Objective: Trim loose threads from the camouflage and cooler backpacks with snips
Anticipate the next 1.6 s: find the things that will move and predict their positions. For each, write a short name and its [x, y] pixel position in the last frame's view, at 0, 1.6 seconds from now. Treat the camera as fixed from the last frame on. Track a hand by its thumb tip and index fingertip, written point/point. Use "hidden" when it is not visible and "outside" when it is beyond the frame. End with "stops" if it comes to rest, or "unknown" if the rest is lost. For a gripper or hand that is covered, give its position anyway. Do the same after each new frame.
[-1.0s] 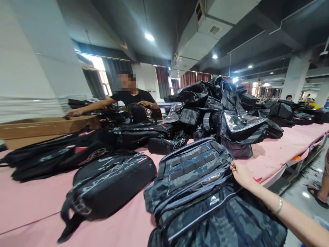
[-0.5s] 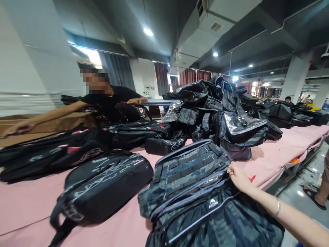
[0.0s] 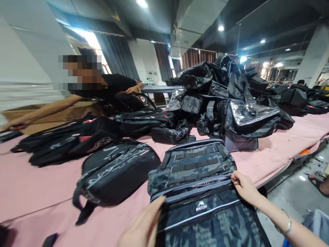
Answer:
right hand: [236, 184]/[235, 184] [241, 181]/[243, 180]

